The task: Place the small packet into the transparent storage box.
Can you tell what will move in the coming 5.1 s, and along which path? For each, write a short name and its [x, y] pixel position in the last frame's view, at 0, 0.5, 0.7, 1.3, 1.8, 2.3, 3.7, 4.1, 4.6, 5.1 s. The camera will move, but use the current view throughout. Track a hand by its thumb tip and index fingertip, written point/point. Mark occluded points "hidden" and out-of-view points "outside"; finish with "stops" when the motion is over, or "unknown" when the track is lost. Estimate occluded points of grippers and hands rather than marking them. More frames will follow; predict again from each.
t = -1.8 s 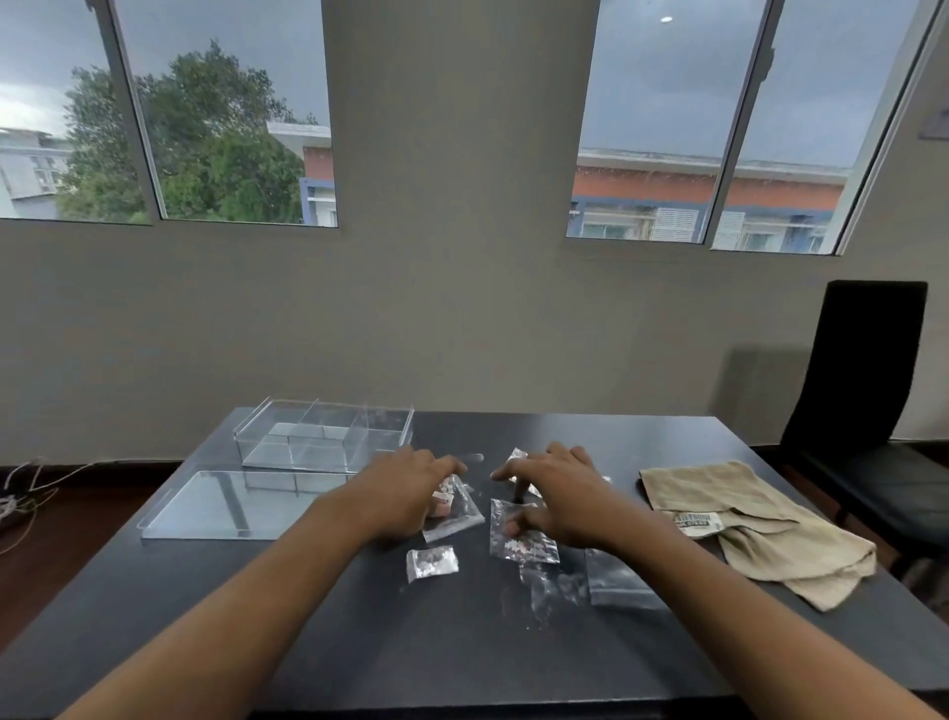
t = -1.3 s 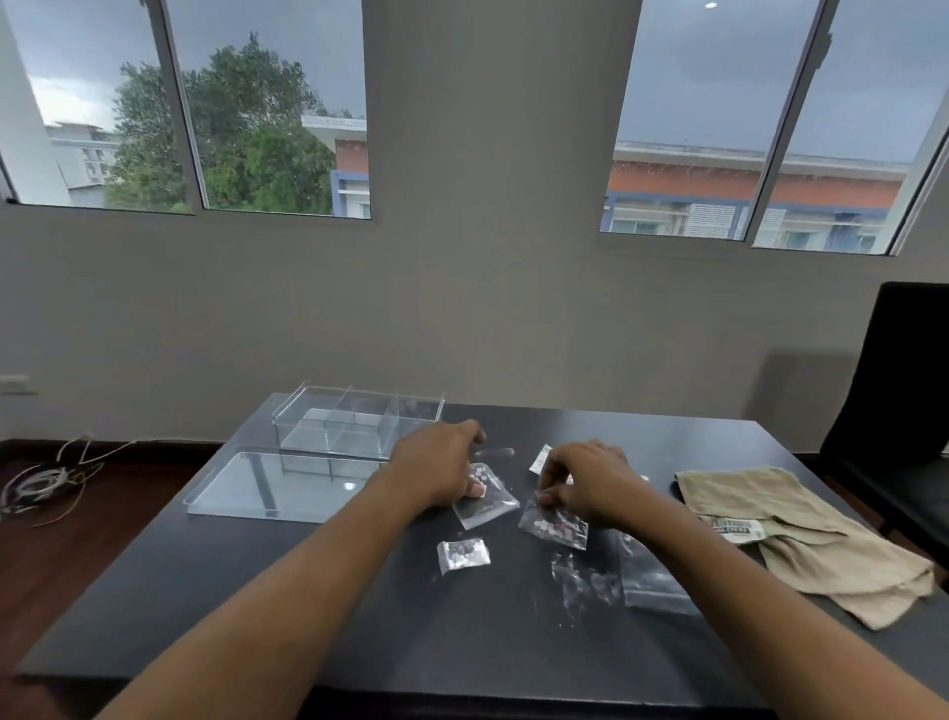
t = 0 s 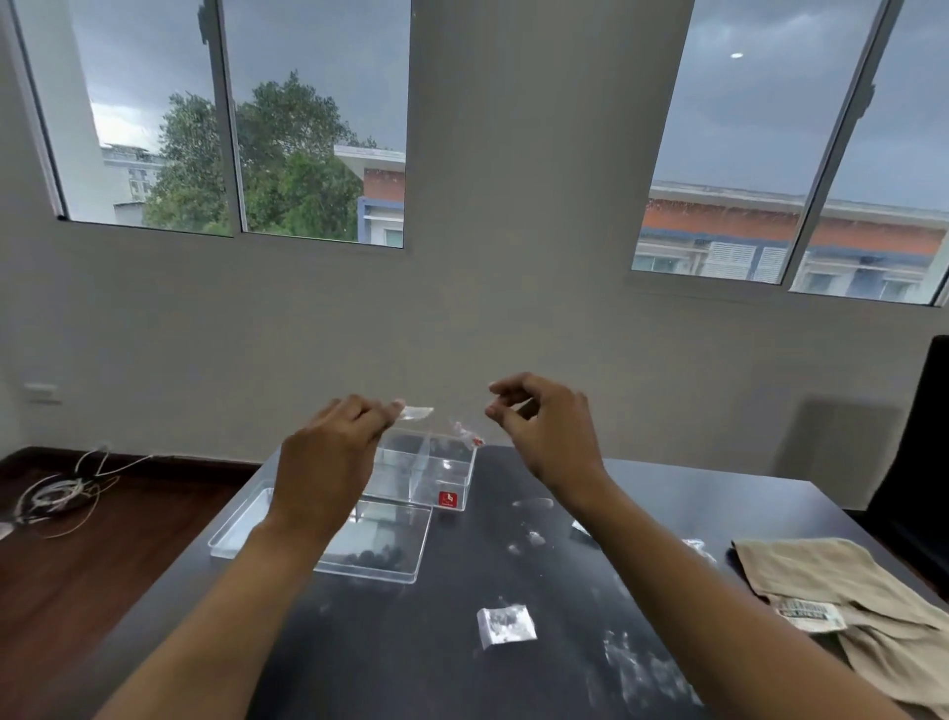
clear packet with pale contents: [414, 416] [404, 439] [406, 445] [398, 458] [407, 459] hidden [379, 463] [379, 463] [379, 463] hidden
clear packet with reddish beads: [474, 429] [435, 441] [434, 448] [434, 470] [450, 485] [439, 480] [439, 480] [439, 480] [439, 480] hidden
tiny silvery packet: [506, 625] [506, 625] [506, 625] [506, 625] [506, 625] [506, 625] [518, 542] [436, 433] [348, 395] [346, 439]
clear packet with glittery sequins: hidden hidden hidden hidden hidden hidden [580, 515] [533, 412] [441, 389] [390, 442]
left hand: [382, 430]/[394, 403] [382, 462]/[396, 434] [385, 473]/[397, 446] [394, 464]/[391, 455] [399, 459]/[398, 461] [404, 462]/[396, 465] [501, 542]/[497, 547] [421, 450]/[422, 436] [327, 381]/[338, 393] [336, 423]/[349, 424]
right hand: [490, 408]/[491, 391] [449, 432]/[433, 397] [445, 433]/[438, 431] [437, 456]/[449, 476] [437, 497]/[446, 477] [455, 493]/[461, 467] [599, 503]/[613, 515] [557, 409]/[561, 416] [457, 407]/[459, 409] [393, 467]/[405, 460]

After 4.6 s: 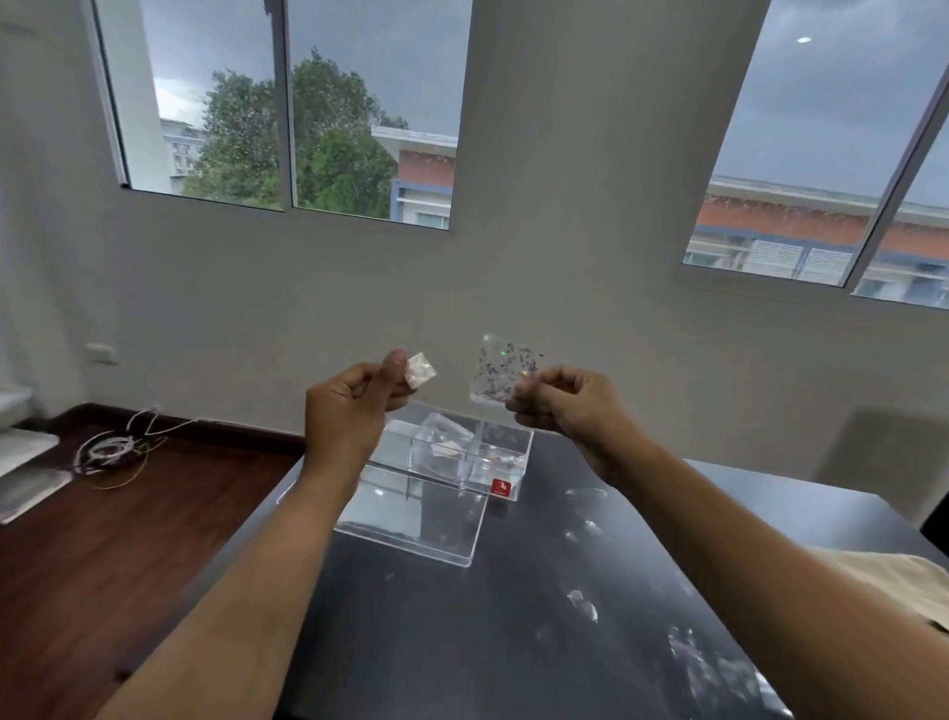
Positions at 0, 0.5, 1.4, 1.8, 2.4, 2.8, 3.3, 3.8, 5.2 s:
tiny silvery packet: [418, 371] [404, 416] hidden hidden hidden hidden hidden hidden hidden
clear packet with glittery sequins: [506, 371] [449, 421] [438, 442] [444, 449] stops
crinkled shiny plastic packet: [744, 553] [744, 553] [744, 553] [744, 553] [744, 553] [744, 560] [743, 560] [722, 552] [405, 421]
flat clear zip bag: [796, 674] [796, 674] [796, 674] [796, 674] [796, 674] [805, 672] [827, 658] [845, 611] [510, 433]
left hand: [400, 356]/[407, 369] [396, 399]/[408, 400] [394, 408]/[395, 413] [402, 405]/[405, 400] [677, 549]/[672, 536] [723, 566]/[754, 546] [765, 600]/[746, 565] [748, 581]/[699, 519] [419, 440]/[402, 424]
right hand: [522, 390]/[524, 393] [454, 445]/[463, 440] [418, 480]/[436, 445] [464, 441]/[456, 437] [759, 546]/[737, 521] [822, 679]/[786, 598] [838, 660]/[870, 620] [841, 578]/[874, 598] [516, 446]/[532, 444]

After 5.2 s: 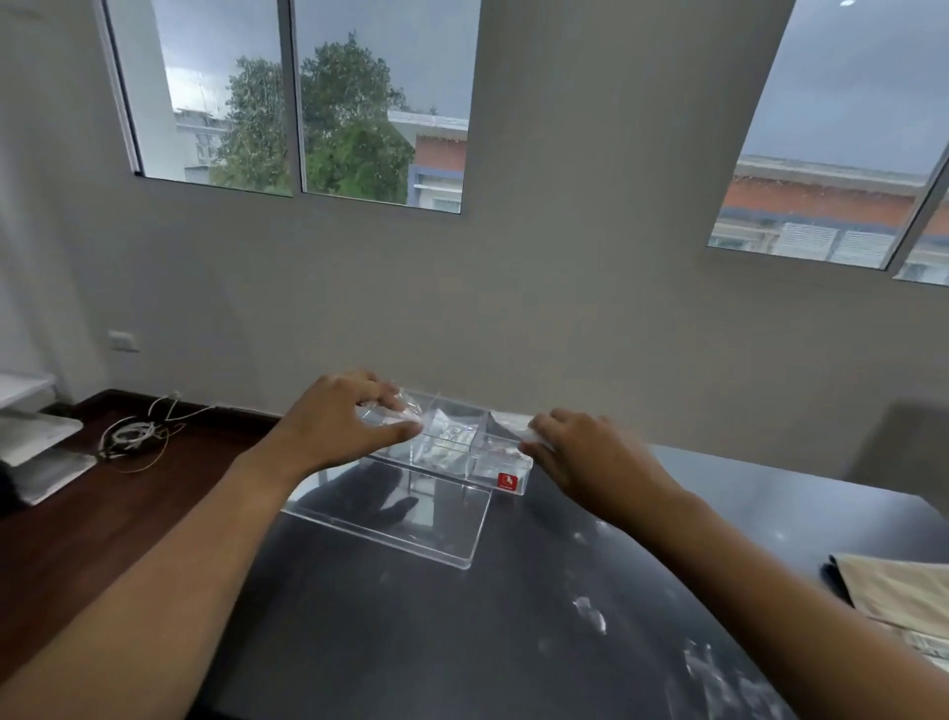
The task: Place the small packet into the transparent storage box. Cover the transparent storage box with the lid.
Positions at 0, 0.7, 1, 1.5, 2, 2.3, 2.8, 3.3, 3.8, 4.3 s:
flat clear zip bag: [515, 426] [483, 418] [488, 423] [505, 433] [494, 457] stops
transparent box lid: [391, 508] [391, 508] [391, 508] [391, 508] [391, 508] [391, 508] [391, 508] [391, 508] [402, 523] [407, 487]
left hand: [419, 432]/[402, 414] [408, 420]/[422, 410] [418, 411]/[423, 414] [399, 413]/[422, 396] [400, 413]/[420, 371] [403, 417]/[420, 405] [425, 417]/[401, 442] [399, 414]/[401, 422] [380, 553]/[382, 513] [320, 483]/[333, 466]
right hand: [521, 440]/[539, 438] [519, 433]/[476, 421] [519, 424]/[500, 424] [514, 434]/[509, 434] [493, 442]/[531, 482] [484, 465]/[490, 453] [489, 467]/[512, 477] [463, 502]/[472, 465] [453, 581]/[454, 577] [495, 509]/[494, 515]

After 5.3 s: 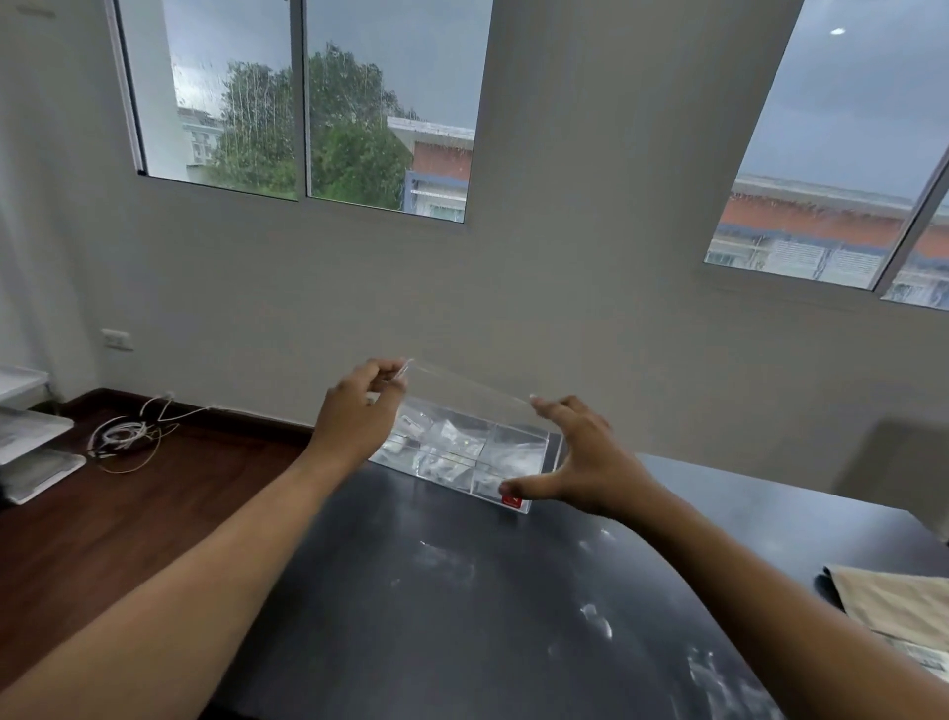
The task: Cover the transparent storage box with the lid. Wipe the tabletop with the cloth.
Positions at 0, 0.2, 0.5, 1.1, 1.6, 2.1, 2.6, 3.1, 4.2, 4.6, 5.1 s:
transparent box lid: [466, 414] [462, 425] [464, 426] [459, 428] [448, 429] stops
beige cloth with label: [897, 613] [897, 613] [897, 613] [897, 613] [897, 613] [897, 613] [897, 613] [897, 613] [848, 604] [700, 584] [681, 622]
left hand: [402, 376]/[406, 366] [390, 388]/[397, 379] [388, 394]/[399, 382] [376, 396]/[393, 386] [366, 401]/[378, 393] [373, 400]/[378, 392] [420, 406]/[424, 395] [744, 492]/[734, 470] [917, 563]/[898, 546] [758, 541]/[719, 482] [634, 619]/[626, 575]
right hand: [502, 487]/[533, 393] [496, 488]/[520, 405] [495, 481]/[519, 402] [495, 474]/[512, 403] [491, 471]/[512, 412] [480, 472]/[494, 418] [544, 470]/[555, 422] [819, 522]/[816, 481] outside [827, 559]/[828, 529] [735, 626]/[691, 572]

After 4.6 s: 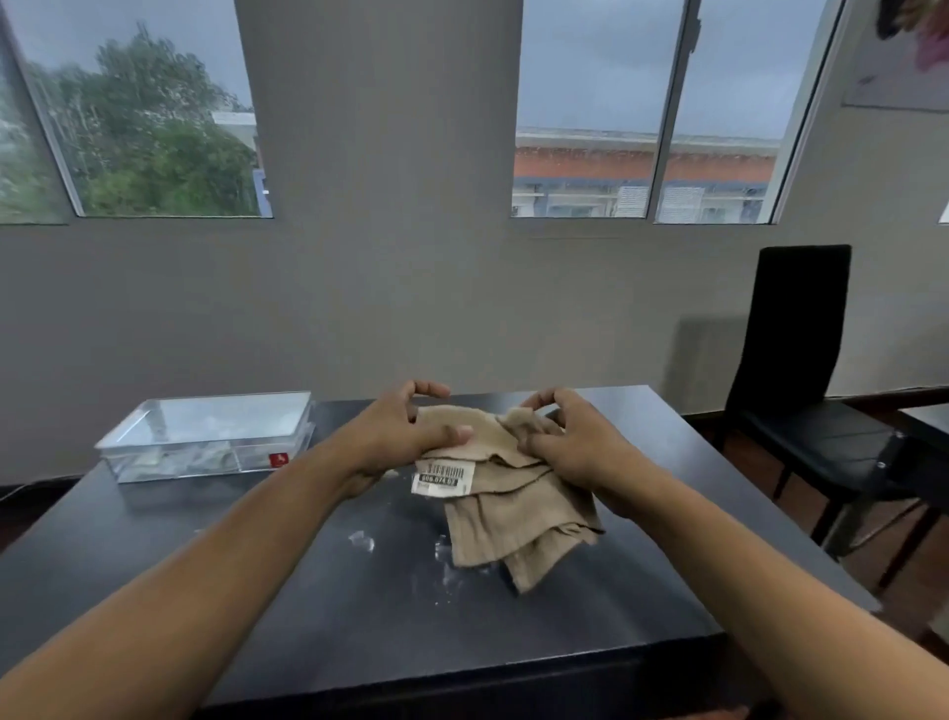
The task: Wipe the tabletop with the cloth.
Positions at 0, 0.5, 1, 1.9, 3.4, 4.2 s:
beige cloth with label: [504, 490] [501, 526] [465, 504] [501, 534] [450, 528] [292, 551]
left hand: [469, 437]/[451, 399] [373, 528]/[376, 496] [297, 570]/[319, 536] [295, 573]/[318, 540] [278, 575]/[300, 550] [88, 588]/[128, 557]
right hand: [520, 435]/[522, 412] [469, 508]/[446, 478] [403, 510]/[400, 461] [425, 547]/[408, 499] [357, 547]/[347, 499] [149, 590]/[167, 530]

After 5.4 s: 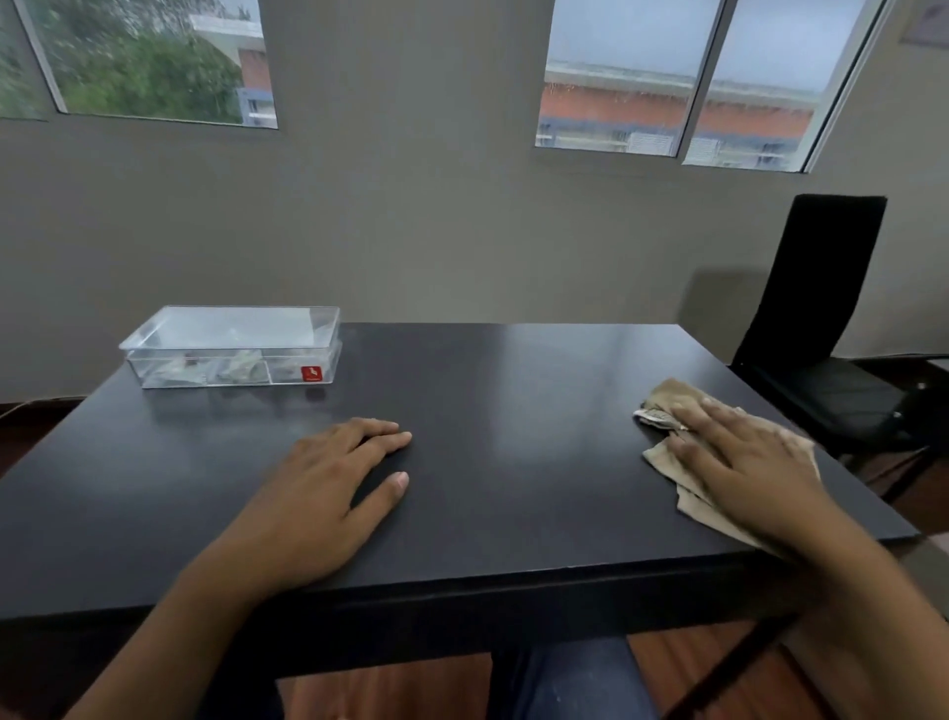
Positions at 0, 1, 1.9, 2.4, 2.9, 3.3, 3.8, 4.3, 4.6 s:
beige cloth with label: [724, 465] [559, 392] [602, 499] [709, 401] [577, 357] [623, 457] [614, 363] [544, 429] [448, 465]
left hand: [401, 473]/[412, 430] [397, 471]/[407, 422] [438, 477]/[444, 441] [473, 451]/[483, 406] [473, 450]/[480, 407] [465, 448]/[475, 415] [470, 442]/[475, 415] [414, 474]/[426, 442] [215, 502]/[230, 465]
right hand: [678, 439]/[674, 407] [511, 378]/[517, 350] [575, 497]/[540, 447] [677, 384]/[667, 360] [540, 345]/[542, 325] [603, 456]/[575, 412] [579, 354]/[578, 332] [513, 426]/[498, 388] [406, 470]/[393, 416]

